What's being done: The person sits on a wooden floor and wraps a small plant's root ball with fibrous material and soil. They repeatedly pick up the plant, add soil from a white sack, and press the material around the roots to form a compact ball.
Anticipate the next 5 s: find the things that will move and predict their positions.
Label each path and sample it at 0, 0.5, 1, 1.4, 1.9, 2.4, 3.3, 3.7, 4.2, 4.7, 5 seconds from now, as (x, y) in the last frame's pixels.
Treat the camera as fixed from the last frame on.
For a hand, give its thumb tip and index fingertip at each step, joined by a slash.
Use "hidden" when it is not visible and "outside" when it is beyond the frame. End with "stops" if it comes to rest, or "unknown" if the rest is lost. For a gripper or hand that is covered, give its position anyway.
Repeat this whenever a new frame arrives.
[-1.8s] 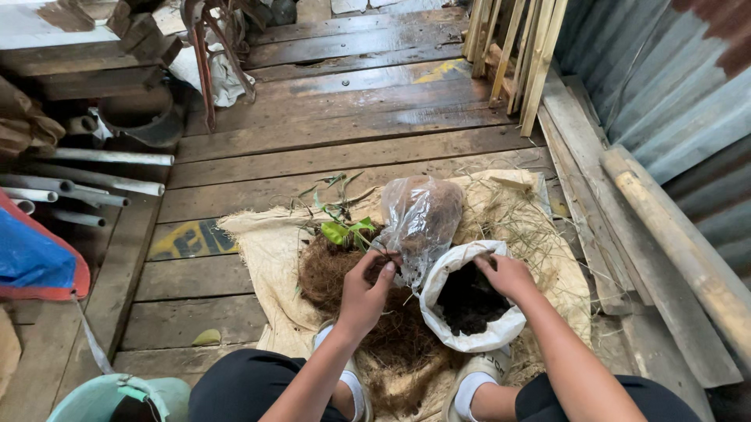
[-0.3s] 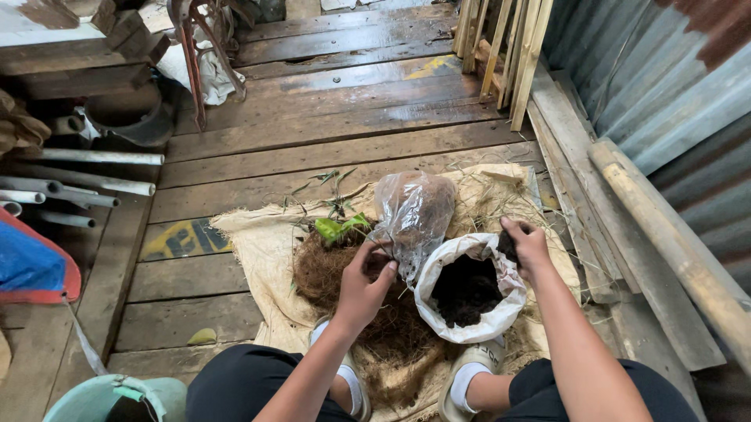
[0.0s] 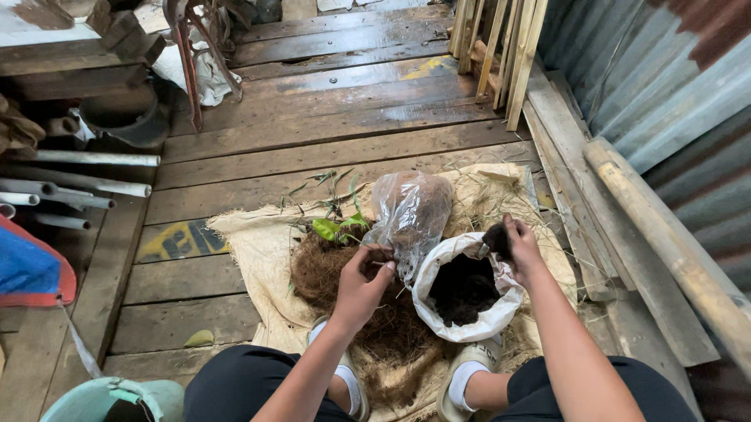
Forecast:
small plant with soil root ball: (371, 261) (367, 263) (364, 261) (373, 265) (376, 274) (374, 278) (392, 296) (389, 300) (383, 309) (391, 301) (395, 300)
clump of dark soil: (499, 240) (506, 245) (502, 244) (486, 248) (419, 279) (412, 286) hidden hidden hidden hidden hidden
left hand: (392, 266)/(390, 255) (387, 264)/(386, 255) (383, 261)/(382, 253) (393, 266)/(390, 257) (405, 274)/(400, 265) (398, 275)/(390, 269) (366, 283)/(399, 267) (369, 287)/(398, 279) (355, 287)/(374, 295) (366, 287)/(387, 281) (377, 285)/(398, 283)
right hand: (504, 218)/(501, 225) (498, 234)/(508, 228) (498, 233)/(503, 227) (482, 223)/(486, 233) (437, 260)/(420, 258) (417, 286)/(410, 266) (397, 303)/(400, 285) (402, 329)/(404, 277) (410, 329)/(410, 275) (411, 307)/(403, 271) (402, 309)/(406, 273)

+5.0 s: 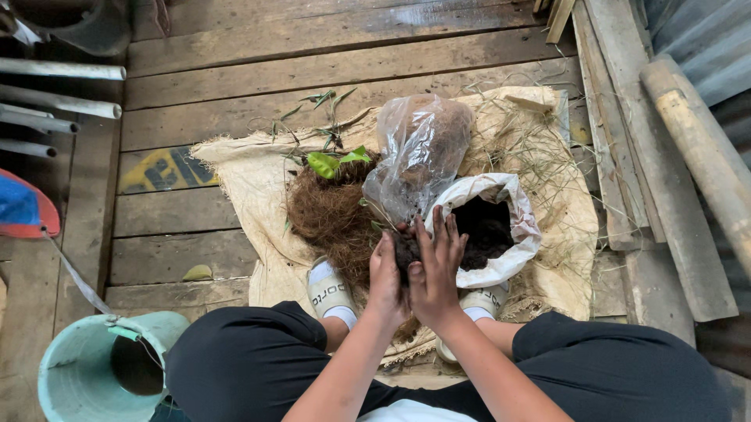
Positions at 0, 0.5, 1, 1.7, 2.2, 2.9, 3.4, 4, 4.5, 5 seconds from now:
small plant with soil root ball: (404, 250) (405, 252) (394, 260) (412, 256) (411, 243) (391, 257) (396, 237) (392, 242) (391, 242) (399, 238)
left hand: (384, 231)/(408, 228) (395, 236)/(415, 239) (366, 233)/(393, 245) (399, 230)/(408, 231) (393, 228)/(399, 221) (349, 243)/(393, 245) (365, 226)/(395, 219) (351, 240)/(394, 228) (363, 243)/(394, 231) (383, 227)/(396, 212)
right hand: (413, 263)/(418, 220) (410, 262)/(409, 225) (416, 265)/(427, 221) (469, 246)/(450, 209) (399, 254)/(414, 228) (413, 248)/(425, 219) (423, 238)/(426, 215) (400, 252)/(405, 221) (396, 255)/(399, 224) (419, 235)/(417, 216)

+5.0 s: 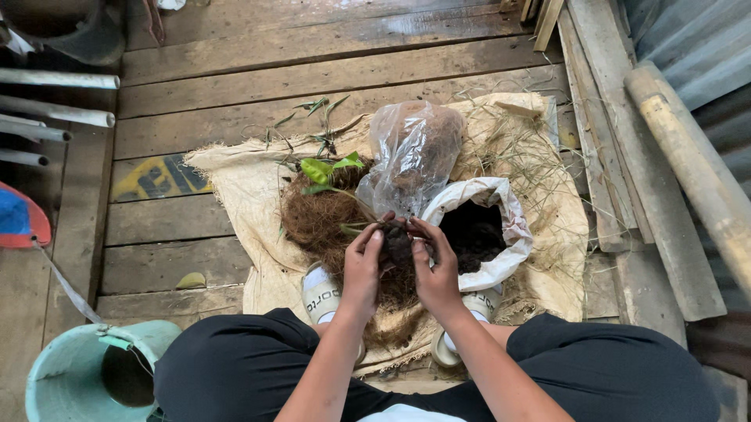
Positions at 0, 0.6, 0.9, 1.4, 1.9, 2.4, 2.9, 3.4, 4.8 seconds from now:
small plant with soil root ball: (394, 243) (387, 249) (390, 255) (388, 255) (374, 260) (378, 259) (381, 252) (366, 255) (386, 248)
left hand: (379, 233)/(391, 217) (358, 233)/(383, 231) (370, 239)/(390, 241) (366, 233)/(384, 231) (333, 237)/(373, 241) (338, 241)/(374, 240) (358, 236)/(373, 234) (318, 242)/(358, 241) (356, 235)/(388, 238)
right hand: (414, 240)/(412, 222) (384, 270)/(395, 238) (386, 271)/(395, 252) (396, 259)/(404, 244) (378, 275)/(395, 246) (386, 262)/(402, 240) (382, 267)/(394, 244) (377, 275)/(372, 257) (456, 254)/(470, 240)

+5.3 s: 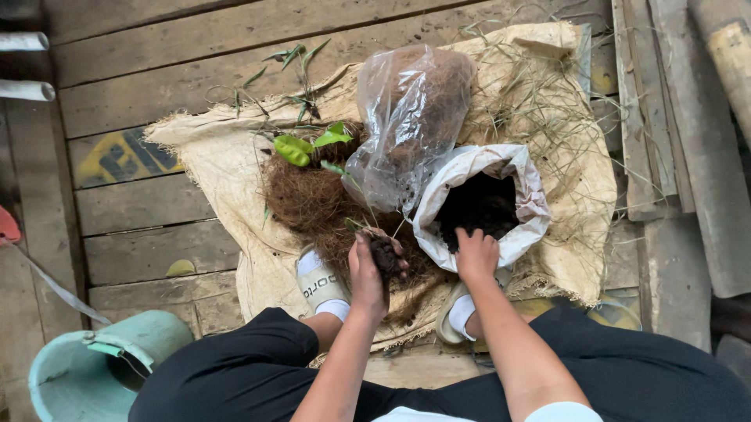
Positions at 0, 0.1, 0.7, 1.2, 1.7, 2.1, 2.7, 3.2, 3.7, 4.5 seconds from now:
small plant with soil root ball: (381, 252) (382, 254) (387, 254) (384, 255) (376, 247) (380, 239) (373, 243) (362, 238) (357, 237) (345, 241)
clump of dark soil: hidden hidden (467, 222) (479, 230) (477, 219) (495, 225) (494, 233) (486, 241) (480, 231) (479, 210)
left hand: (356, 233)/(382, 240) (358, 233)/(384, 240) (364, 232)/(387, 238) (359, 231)/(387, 239) (356, 233)/(373, 222) (361, 229)/(374, 218) (355, 228)/(370, 215) (336, 224)/(365, 217) (334, 219)/(352, 213) (313, 234)/(337, 215)
right hand: (459, 254)/(460, 233) (461, 248)/(457, 239) (482, 200)/(463, 205) (494, 200)/(479, 216) (494, 200)/(486, 195) (525, 196)/(503, 203) (520, 202)/(501, 211) (503, 201)/(483, 211) (497, 207)/(491, 201) (489, 189)/(482, 193)

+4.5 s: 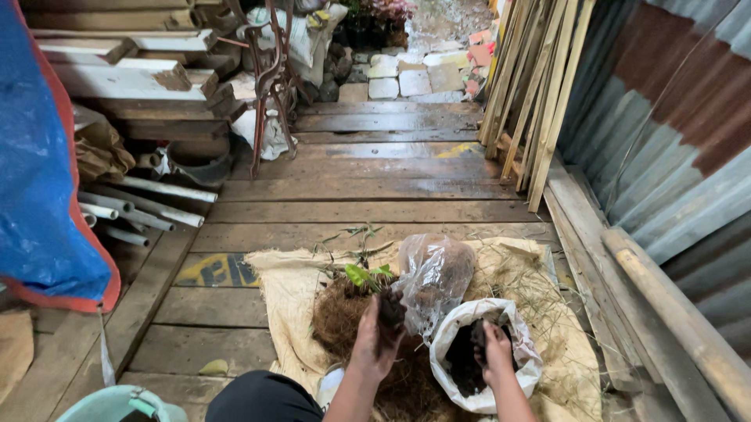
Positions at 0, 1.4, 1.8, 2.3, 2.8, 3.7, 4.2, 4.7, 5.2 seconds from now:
small plant with soil root ball: (390, 309) (416, 319) (417, 308) (415, 311) (424, 315) (431, 315) (429, 325) (427, 333) (427, 335)
left hand: (372, 297)/(387, 293) (396, 308)/(423, 307) (397, 302)/(422, 299) (395, 295)/(415, 299) (395, 300)/(423, 290) (439, 312)/(432, 302) (426, 315)/(431, 308) (406, 326)/(434, 324) (407, 320)/(431, 330)
right hand: (485, 319)/(481, 323) (432, 317)/(437, 303) (427, 314)/(432, 302) (426, 323)/(424, 301) (462, 293)/(443, 282) (483, 298)/(473, 279) (472, 305)/(460, 287) (461, 319)/(458, 296) (452, 322)/(441, 300)

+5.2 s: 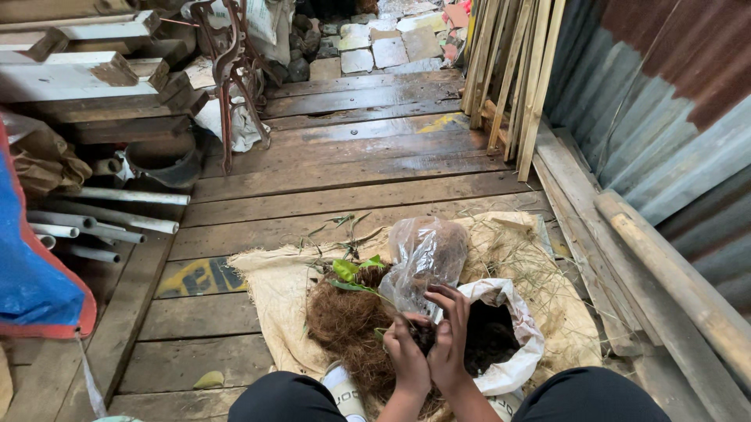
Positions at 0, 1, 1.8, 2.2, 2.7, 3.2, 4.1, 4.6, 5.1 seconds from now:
small plant with soil root ball: (418, 332) (402, 316) (395, 336) (401, 338) (414, 328) (398, 336) (389, 327) (386, 333) (396, 339)
left hand: (396, 317)/(422, 324) (373, 304)/(404, 296) (385, 308)/(397, 310) (370, 302)/(388, 303) (379, 309)/(396, 309) (376, 324)/(406, 327) (372, 312)/(392, 306) (366, 316)/(380, 312) (385, 320)/(390, 320)
right hand: (441, 318)/(429, 295) (431, 303)/(409, 302) (390, 356)/(390, 333) (389, 351)/(393, 335) (398, 334)/(405, 326) (409, 331)/(401, 314) (426, 328)/(413, 307) (446, 322)/(429, 304) (410, 331)/(411, 306)

